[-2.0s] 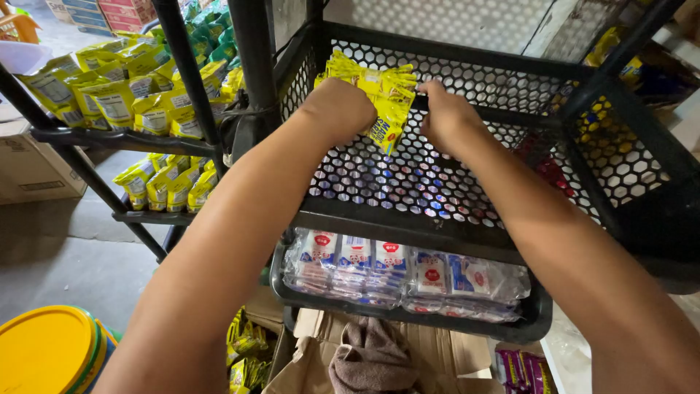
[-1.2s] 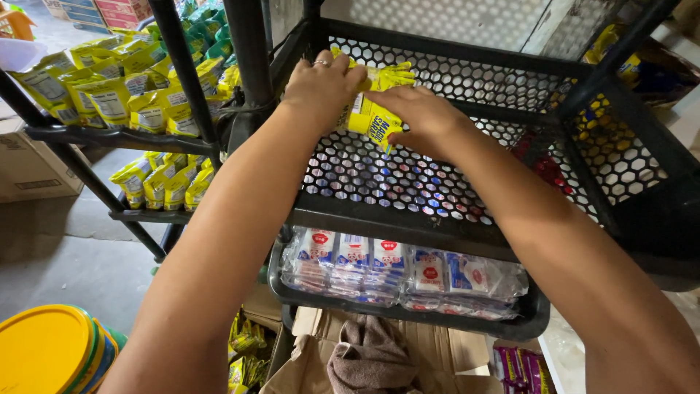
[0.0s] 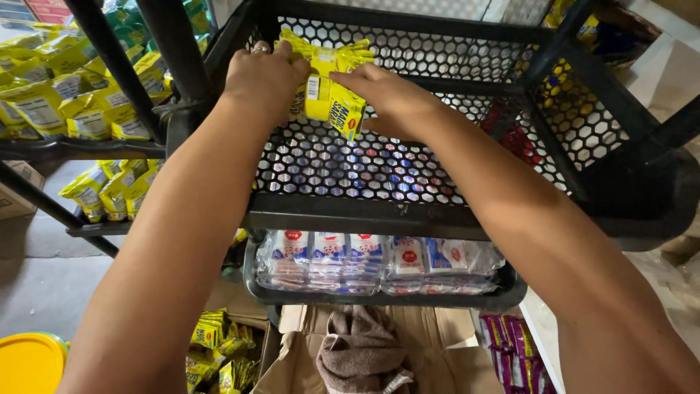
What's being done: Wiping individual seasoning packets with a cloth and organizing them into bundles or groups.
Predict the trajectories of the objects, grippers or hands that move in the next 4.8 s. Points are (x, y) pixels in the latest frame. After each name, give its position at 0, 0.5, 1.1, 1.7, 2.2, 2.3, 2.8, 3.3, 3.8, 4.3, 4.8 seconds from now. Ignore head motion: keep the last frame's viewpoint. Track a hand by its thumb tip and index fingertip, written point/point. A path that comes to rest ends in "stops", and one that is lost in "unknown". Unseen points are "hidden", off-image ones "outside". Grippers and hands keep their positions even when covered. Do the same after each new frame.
bundle of yellow seasoning packets: hidden hidden hidden hidden hidden hidden hidden hidden (221, 366) (221, 366) (222, 349)
left hand: (279, 110)/(303, 64) (281, 115)/(306, 68) (280, 104)/(304, 64) (290, 119)/(307, 65) (288, 92)/(304, 63) (290, 91)/(310, 65) (299, 107)/(330, 79) (204, 381)/(187, 328) (206, 374)/(200, 356) outside/(223, 357) (221, 379)/(207, 367)
right hand: (365, 130)/(331, 75) (356, 130)/(331, 75) (390, 104)/(336, 78) (346, 126)/(344, 80) (360, 122)/(340, 74) (362, 131)/(339, 71) (382, 98)/(370, 71) (320, 343)/(322, 325) (213, 380)/(206, 358) (214, 390)/(220, 381) (196, 384)/(213, 384)

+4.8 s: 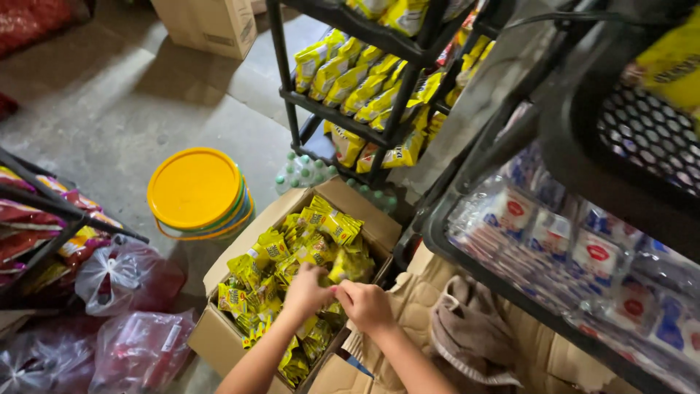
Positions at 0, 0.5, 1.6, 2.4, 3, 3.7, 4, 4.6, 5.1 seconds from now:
bundle of yellow seasoning packets: (346, 266) (395, 259) (409, 391) (477, 345) (439, 349) (453, 344) (430, 344) (444, 344) (460, 347)
brown cloth: (472, 332) (472, 332) (468, 327) outside (487, 343) (501, 350) (495, 349) (507, 364) (522, 366)
left hand: (335, 290)/(325, 272) (367, 287)/(368, 262) (375, 376)/(385, 323) (455, 341)/(457, 320) (437, 359)/(441, 323) (435, 360)/(441, 321) (429, 354)/(434, 317) (433, 356)/(440, 319) (439, 363)/(443, 323)
right hand: (335, 286)/(344, 294) (429, 291)/(433, 271) (445, 375)/(467, 348) outside (466, 342)/(478, 331) (493, 343)/(509, 333) (463, 357)/(475, 339) (481, 354)/(483, 335) (527, 351)/(535, 336)

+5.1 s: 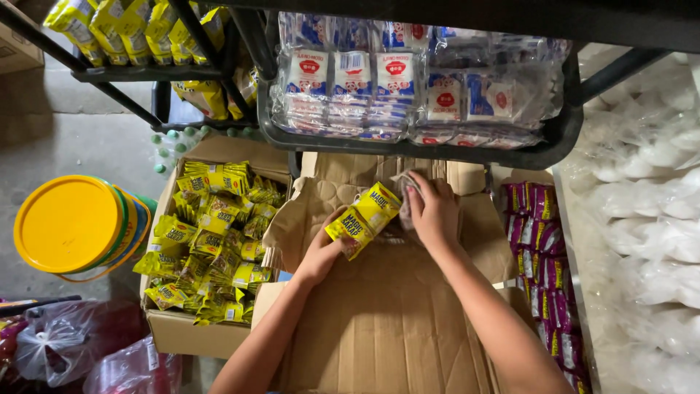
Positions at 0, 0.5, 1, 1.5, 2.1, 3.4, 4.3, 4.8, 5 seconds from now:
bundle of yellow seasoning packets: (363, 219) (361, 218) (360, 216) (360, 219) (350, 211) (350, 251) (365, 227) (353, 233) (355, 233)
brown cloth: (413, 204) (398, 201) (422, 208) (413, 204) (415, 219) (414, 222) (427, 212) (410, 216) (415, 218)
left hand: (350, 241)/(347, 208) (349, 242)/(346, 208) (344, 235)/(345, 206) (346, 239)/(345, 208) (334, 238)/(330, 199) (343, 280)/(365, 260) (360, 261)/(323, 217) (354, 264)/(328, 206) (353, 265)/(329, 210)
right hand: (411, 190)/(411, 174) (390, 197)/(389, 185) (430, 181)/(439, 177) (416, 230)/(437, 211) (446, 231)/(452, 223) (352, 241)/(351, 225) (389, 195)/(400, 185) (360, 223)/(362, 211) (368, 213)/(369, 202)

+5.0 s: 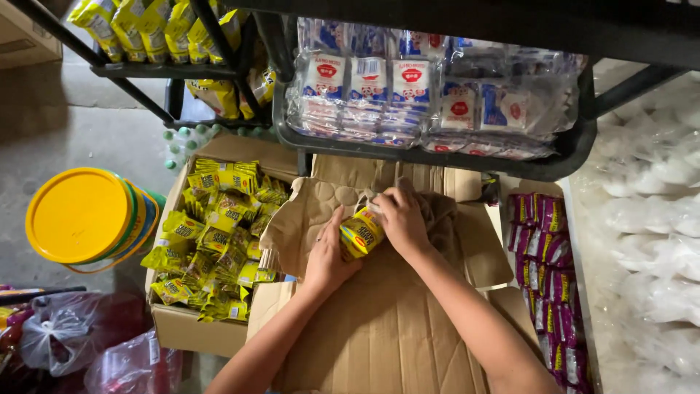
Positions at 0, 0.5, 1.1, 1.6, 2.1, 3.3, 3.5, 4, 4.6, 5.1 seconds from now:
bundle of yellow seasoning packets: (362, 231) (358, 233) (369, 221) (354, 233) (367, 225) (364, 231) (363, 229) (365, 235) (366, 247) (370, 248)
left hand: (359, 262)/(338, 207) (356, 258)/(339, 222) (359, 258)/(342, 218) (356, 259)/(340, 221) (357, 258)/(345, 219) (380, 228)/(362, 191) (381, 233)/(359, 177) (350, 197)/(383, 202) (366, 214)/(387, 226) (364, 219)/(386, 225)
right hand: (376, 213)/(377, 202) (361, 221)/(369, 210) (393, 189)/(400, 182) (354, 230)/(356, 217) (383, 204)/(384, 195) (427, 192)/(426, 186) (439, 185)/(434, 183) (382, 231)/(393, 217) (376, 222)/(387, 211) (399, 208)/(403, 201)

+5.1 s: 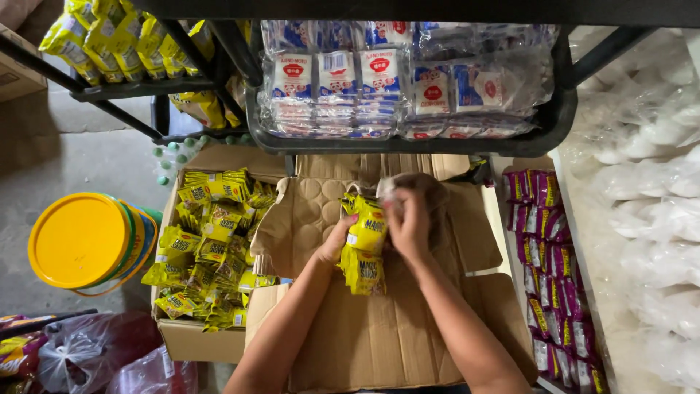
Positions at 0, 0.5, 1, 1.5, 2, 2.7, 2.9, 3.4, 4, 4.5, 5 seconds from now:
bundle of yellow seasoning packets: (364, 244) (366, 249) (368, 253) (365, 245) (363, 241) (363, 243) (363, 243) (355, 217) (370, 195) (381, 209) (409, 224)
brown cloth: (413, 205) (412, 212) (409, 207) (409, 205) (407, 202) (406, 201) (408, 198) (417, 205) (410, 211) (407, 205) (366, 202)
left hand: (356, 215)/(379, 219) (360, 220)/(384, 227) (365, 222)/(389, 233) (383, 233)/(373, 216) (380, 242)/(375, 221) (384, 250)/(373, 227) (384, 251)/(379, 224) (348, 190)/(366, 186) (396, 214)/(386, 176) (411, 234)/(375, 180) (432, 258)/(394, 181)
right hand: (389, 201)/(392, 193) (383, 236)/(392, 208) (386, 242)/(394, 218) (388, 232)/(397, 214) (387, 232)/(388, 209) (383, 231)/(392, 215) (383, 232)/(392, 217) (436, 187)/(449, 170) (418, 212)/(407, 200) (429, 198)/(409, 205) (446, 196)/(423, 189)

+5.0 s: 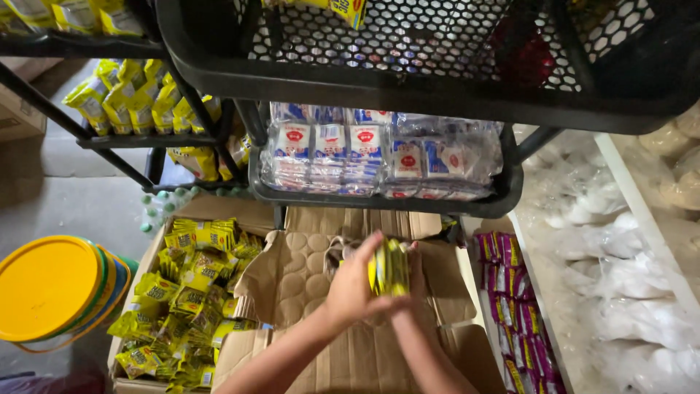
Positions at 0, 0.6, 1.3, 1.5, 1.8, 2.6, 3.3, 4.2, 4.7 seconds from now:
bundle of yellow seasoning packets: (386, 269) (371, 264) (351, 282) (349, 291) (349, 283) (346, 287) stops
brown cloth: (348, 254) (390, 256) (380, 256) (379, 260) (383, 256) (374, 260) (379, 261) stops
left hand: (405, 300)/(375, 232) (395, 280)/(355, 225) (333, 245)/(362, 252) (334, 246)/(353, 252) (334, 243)/(361, 254) (327, 245)/(353, 244) (330, 249)/(352, 262) (332, 247)/(356, 255) (329, 246)/(352, 252)
right hand: (417, 252)/(398, 245) (409, 259)/(385, 247) (385, 231)/(373, 237) (318, 264)/(329, 253) (359, 227)/(363, 228) (336, 250)/(343, 243) (323, 285)/(331, 272) (332, 255)/(341, 245) (327, 276)/(333, 263)

